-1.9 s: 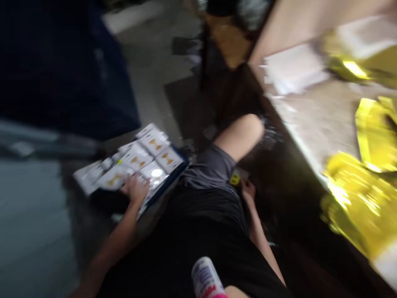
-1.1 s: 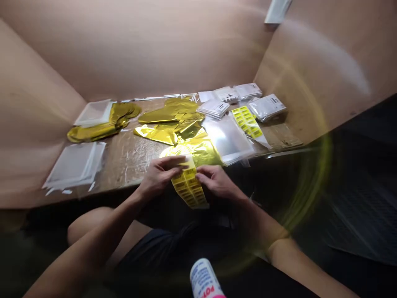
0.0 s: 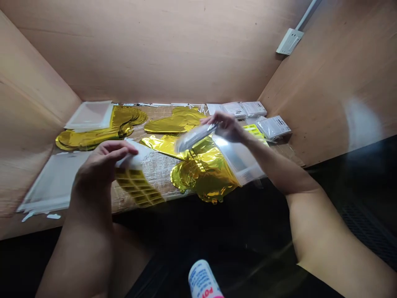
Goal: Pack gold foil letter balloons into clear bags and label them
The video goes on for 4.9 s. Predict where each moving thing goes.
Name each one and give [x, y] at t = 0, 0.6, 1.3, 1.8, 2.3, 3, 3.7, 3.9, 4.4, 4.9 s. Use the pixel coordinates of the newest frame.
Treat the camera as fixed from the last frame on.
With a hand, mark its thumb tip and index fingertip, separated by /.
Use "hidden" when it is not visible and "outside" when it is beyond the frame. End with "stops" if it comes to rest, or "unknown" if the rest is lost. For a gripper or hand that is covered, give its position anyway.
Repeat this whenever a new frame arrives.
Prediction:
yellow barcode label strip: [136, 180] [167, 191] [158, 189] [174, 193] [192, 198] [167, 194] [179, 198] [162, 198] [153, 204] [170, 199]
stack of bagged balloon packs: [195, 137] [157, 171] stops
stack of bagged balloon packs: [234, 109] [234, 109] [202, 176] [196, 167] stops
stack of bagged balloon packs: [274, 127] [274, 127] [274, 127] [272, 126] [271, 104] [222, 154] stops
left hand: [130, 151]/[133, 154] [175, 180]/[178, 178] [167, 179]/[169, 173] unknown
right hand: [210, 129]/[205, 127] [223, 107]/[234, 104] [209, 157]/[199, 168] [274, 115]/[299, 117] [261, 113]/[276, 102] [175, 186]/[179, 171] [193, 183]/[192, 183] [205, 166]/[207, 166] [205, 167]/[203, 161] [179, 198]/[180, 187]

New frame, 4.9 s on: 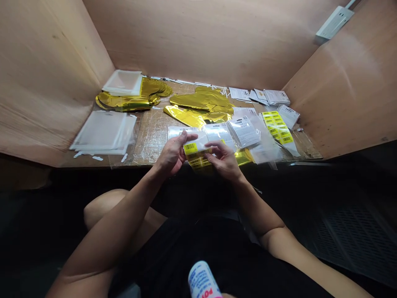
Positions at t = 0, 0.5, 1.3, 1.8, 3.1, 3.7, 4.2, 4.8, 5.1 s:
yellow barcode label strip: [197, 155] [204, 151] [189, 151] [183, 158] [180, 156] [218, 164] [207, 149] [220, 156] [221, 159]
stack of bagged balloon packs: [288, 115] [288, 115] [288, 115] [288, 115] [288, 115] [281, 111] [275, 112] [260, 127] [260, 127]
left hand: [188, 127]/[197, 138] [193, 125]/[200, 134] [171, 116]/[188, 129] [156, 121]/[189, 136] [184, 141]/[183, 148] [221, 155]/[219, 159] [212, 141]/[206, 133] [226, 145]/[221, 136] [228, 145]/[224, 138]
right hand: [204, 155]/[204, 148] [226, 151]/[224, 150] [217, 136]/[214, 134] [188, 147]/[185, 148] [237, 118]/[237, 124] [278, 109]/[302, 105] [257, 123]/[273, 110] [228, 151]/[230, 142] [228, 152]/[228, 151]

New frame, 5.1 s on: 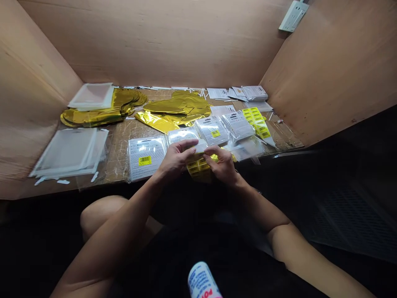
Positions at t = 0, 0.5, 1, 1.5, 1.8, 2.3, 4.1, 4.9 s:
yellow barcode label strip: [198, 163] [205, 160] [205, 159] [198, 155] [199, 158] [202, 171] [207, 170] [290, 114]
left hand: [201, 148]/[199, 141] [208, 151]/[204, 142] [202, 143]/[199, 137] [193, 131]/[197, 136] [189, 130]/[203, 137] [193, 139]/[202, 140] [195, 177]/[204, 159] [174, 130]/[170, 123]
right hand: [205, 155]/[205, 154] [212, 152]/[208, 152] [242, 126]/[244, 127] [247, 124]/[247, 121] [207, 145]/[206, 141] [201, 147]/[199, 148] [250, 88]/[259, 89] [296, 92]/[295, 92]

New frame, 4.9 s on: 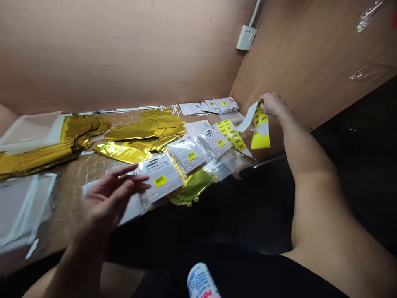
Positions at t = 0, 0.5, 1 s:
stack of bagged balloon packs: [121, 205] [113, 200] [154, 179]
left hand: [131, 177]/[130, 163] [118, 196]/[105, 196] [158, 169]/[155, 170]
right hand: [260, 106]/[260, 106] [202, 153]/[207, 130] [186, 152]/[195, 139]

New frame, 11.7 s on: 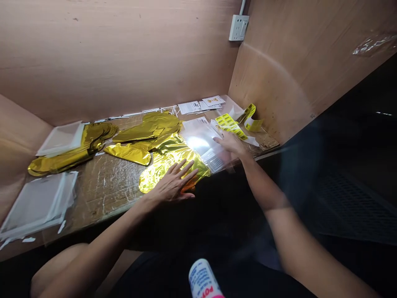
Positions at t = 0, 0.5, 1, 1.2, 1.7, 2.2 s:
bundle of empty clear bags: [208, 145] [209, 149] [210, 132] [233, 66] [253, 49] [189, 127]
left hand: [194, 194]/[198, 170] [207, 169]/[209, 158] [207, 165]/[203, 157] [207, 164]/[199, 162] [178, 139]/[178, 142] [181, 127]/[178, 124]
right hand: [214, 140]/[220, 139] [211, 137]/[217, 139] [217, 117]/[215, 114] [242, 66]/[242, 59] [270, 48]/[272, 32] [191, 122]/[190, 115]

